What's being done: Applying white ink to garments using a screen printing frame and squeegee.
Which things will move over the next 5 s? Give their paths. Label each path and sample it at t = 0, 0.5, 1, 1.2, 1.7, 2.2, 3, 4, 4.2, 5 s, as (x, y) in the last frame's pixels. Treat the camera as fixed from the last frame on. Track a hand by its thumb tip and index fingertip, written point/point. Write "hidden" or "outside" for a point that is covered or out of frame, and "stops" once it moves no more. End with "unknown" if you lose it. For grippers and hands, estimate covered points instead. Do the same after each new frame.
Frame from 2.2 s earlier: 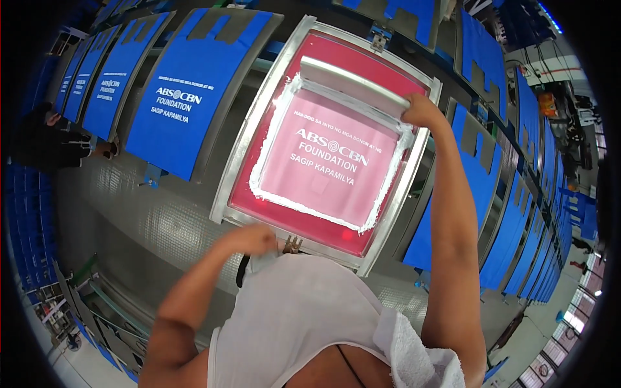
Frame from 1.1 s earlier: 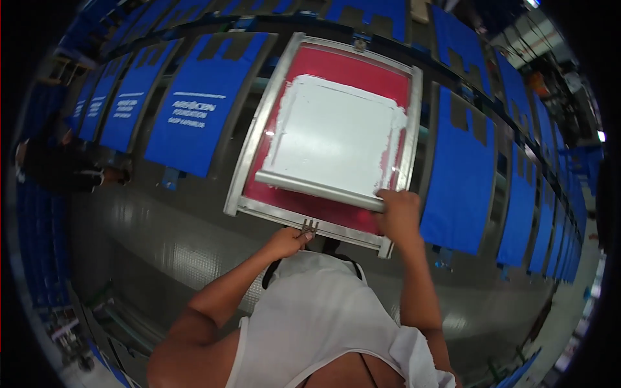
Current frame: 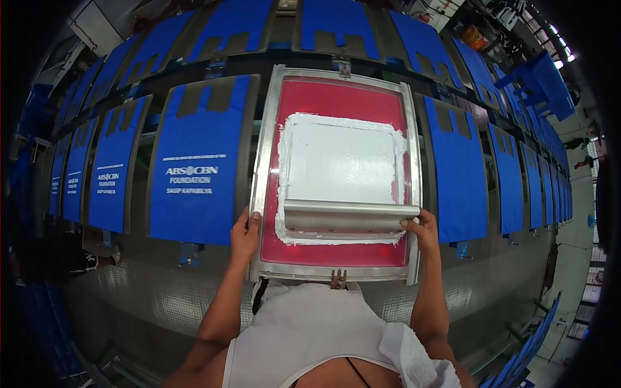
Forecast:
metal-handled squeegee: (349, 214) (346, 200) (347, 206) (346, 211) (349, 177) (346, 236) (340, 144) (346, 249) (341, 171) (327, 112)
left hand: (256, 214)/(252, 206) (253, 208)/(246, 203) (259, 210)/(253, 203) (260, 212)/(252, 202) (299, 181)/(303, 169) (296, 249)/(299, 231) (305, 156)/(298, 146) (298, 254)/(303, 238) (300, 180)/(300, 169) (343, 282)/(342, 291)
right hand: (403, 223)/(403, 212) (401, 206)/(400, 197) (401, 212)/(400, 203) (399, 218)/(398, 207) (402, 188)/(395, 177) (399, 241)/(391, 227) (391, 158)/(382, 148) (395, 248)/(384, 236) (387, 183)/(380, 173) (373, 119)/(360, 110)

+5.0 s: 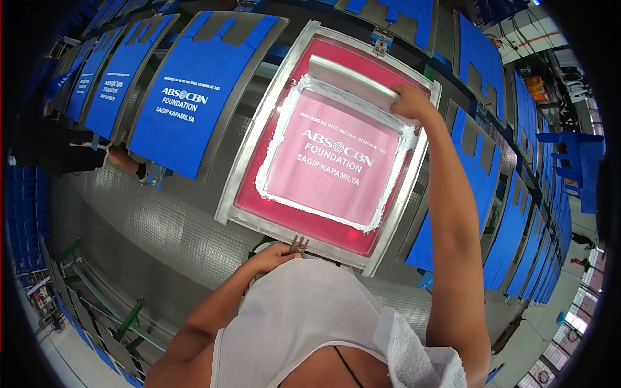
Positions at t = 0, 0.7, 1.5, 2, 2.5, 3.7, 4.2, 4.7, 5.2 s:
aluminum screen printing frame with red mesh: (333, 147) (341, 142) (320, 144) (351, 146) (345, 153) stops
metal-handled squeegee: (354, 81) (316, 229) (325, 172) (343, 191) (338, 189) (331, 204) (356, 135) (316, 223) (349, 147)
left hand: (300, 256)/(296, 263) (305, 250)/(295, 262) (238, 158)/(233, 149) (260, 156)/(258, 145) (257, 163)/(255, 154) (262, 166)/(253, 149) (305, 129)/(312, 119) (270, 211)/(279, 198) (305, 136)/(310, 128)
right hand: (400, 108)/(390, 93) (342, 246)/(336, 233) (374, 202)/(377, 194) (385, 222)/(392, 212) (383, 217)/(389, 208) (376, 236)/(381, 224) (397, 172)/(397, 159) (363, 251)/(361, 235) (390, 177)/(388, 164)

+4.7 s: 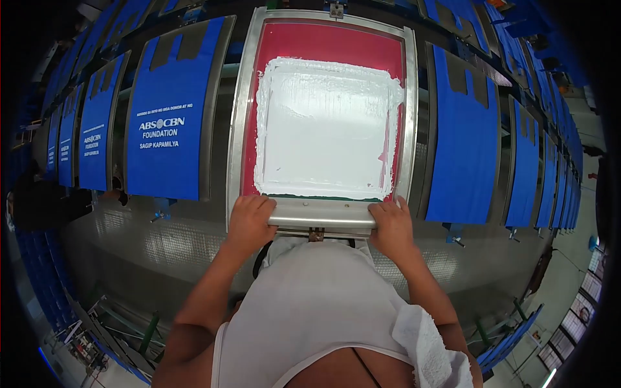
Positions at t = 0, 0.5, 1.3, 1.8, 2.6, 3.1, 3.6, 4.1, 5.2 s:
metal-handled squeegee: (322, 213) (328, 120) (332, 84) (323, 189) (325, 62) (319, 78) (317, 205) (328, 156) (340, 158)
left hand: (270, 219)/(274, 202) (276, 126)/(278, 115) (285, 96)/(282, 84) (270, 197)/(276, 180) (308, 249)/(300, 250) (329, 246)/(324, 259) (321, 236)/(313, 250) (231, 173)/(224, 170) (250, 153)/(246, 145)
right hand: (381, 224)/(374, 208) (382, 137)/(376, 124) (387, 106)/(377, 91) (379, 201)/(372, 186) (386, 75)/(375, 60) (374, 91)/(358, 73) (364, 218)/(355, 200) (389, 173)/(389, 163) (395, 175)/(397, 166)

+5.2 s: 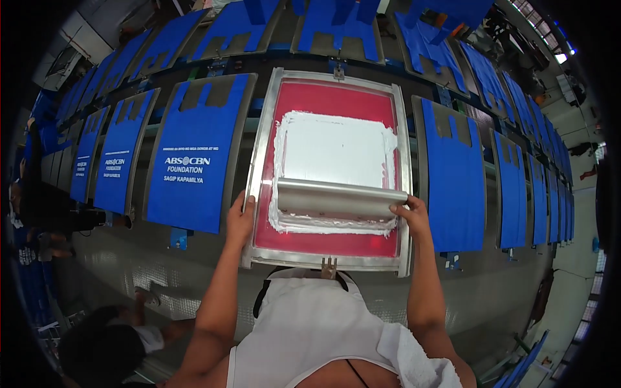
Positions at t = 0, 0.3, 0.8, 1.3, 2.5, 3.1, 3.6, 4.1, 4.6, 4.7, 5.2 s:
metal-handled squeegee: (340, 199) (340, 192) (340, 197) (337, 232) (334, 244) (336, 233) (339, 129) (338, 184) (337, 109) (341, 114) (331, 111)
left hand: (252, 197)/(247, 190) (254, 190)/(248, 184) (256, 194)/(250, 189) (291, 232)/(295, 216) (290, 246)/(294, 231) (288, 235)/(293, 219) (305, 138)/(299, 127) (296, 190)/(299, 180) (298, 153)/(288, 143) (310, 231)/(303, 235) (336, 273)/(335, 284)
right hand: (393, 208)/(394, 199) (393, 203)/(394, 193) (392, 206)/(393, 197) (388, 241)/(383, 228) (380, 250)/(375, 235) (387, 238)/(380, 225) (385, 146)/(377, 135) (384, 200)/(378, 186) (389, 119)/(378, 109) (387, 122)/(379, 110) (369, 122)/(358, 111)

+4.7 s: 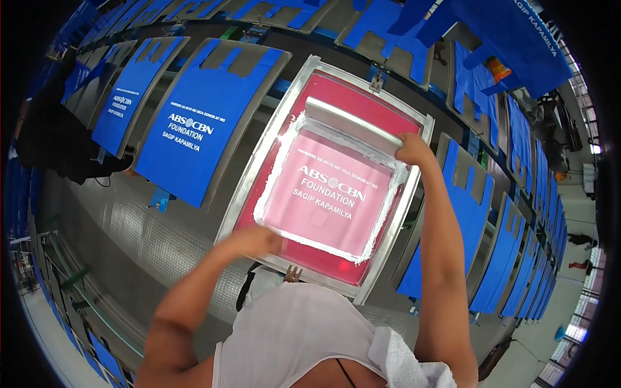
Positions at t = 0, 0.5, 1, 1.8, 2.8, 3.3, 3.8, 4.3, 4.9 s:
aluminum screen printing frame with red mesh: (328, 180) (327, 181) (330, 178) (327, 180) (360, 190) (357, 200) (358, 194) stops
metal-handled squeegee: (354, 126) (345, 121) (305, 262) (324, 210) (358, 220) (356, 223) (347, 249) (363, 196) (340, 260)
left hand: (282, 240)/(274, 240) (296, 286)/(293, 295) (297, 281)/(291, 292) (234, 185)/(231, 177) (291, 196)/(287, 188) (293, 196)/(288, 189) (312, 233)/(316, 228) (327, 191)/(336, 181) (303, 252)/(312, 242)
right hand: (399, 151)/(395, 135) (380, 145)/(373, 129) (330, 278)/(326, 268) (370, 236)/(373, 228) (396, 241)/(399, 235) (393, 243)/(397, 236) (382, 268)/(381, 256) (393, 217)/(393, 207) (373, 275)/(373, 263)

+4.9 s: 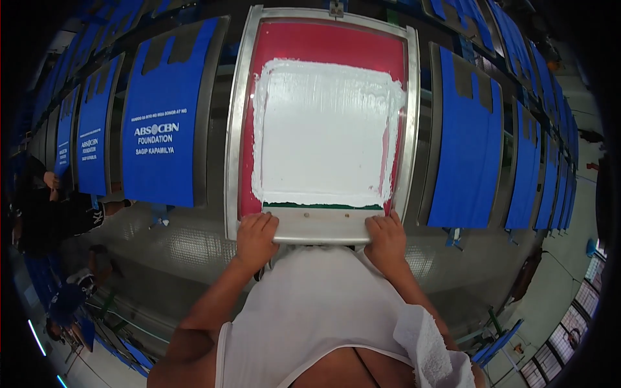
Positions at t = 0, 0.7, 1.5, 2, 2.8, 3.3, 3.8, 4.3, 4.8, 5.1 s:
aluminum screen printing frame with red mesh: (324, 122) (324, 122) (324, 122) (324, 122) (325, 124) (318, 116) (311, 126) (402, 135) (389, 133) (387, 135)
metal-handled squeegee: (322, 225) (319, 219) (321, 196) (324, 62) (316, 87) (313, 206) (321, 166) (417, 188) (410, 181) (406, 177)
left hand: (271, 230)/(275, 214) (267, 221)/(273, 206) (270, 201)/(275, 185) (276, 73)/(260, 55) (322, 253)/(319, 264) (315, 237)/(309, 248) (220, 167)/(213, 162) (323, 176)/(313, 161) (315, 175)/(302, 163) (315, 165)/(306, 154)
right hand: (376, 231)/(370, 216) (376, 228)/(368, 212) (378, 212)/(371, 195) (396, 78)/(383, 63) (370, 94)/(356, 75) (369, 217)/(364, 199) (381, 180)/(383, 167) (463, 206)/(464, 195) (455, 196)/(457, 185) (451, 193)/(451, 181)

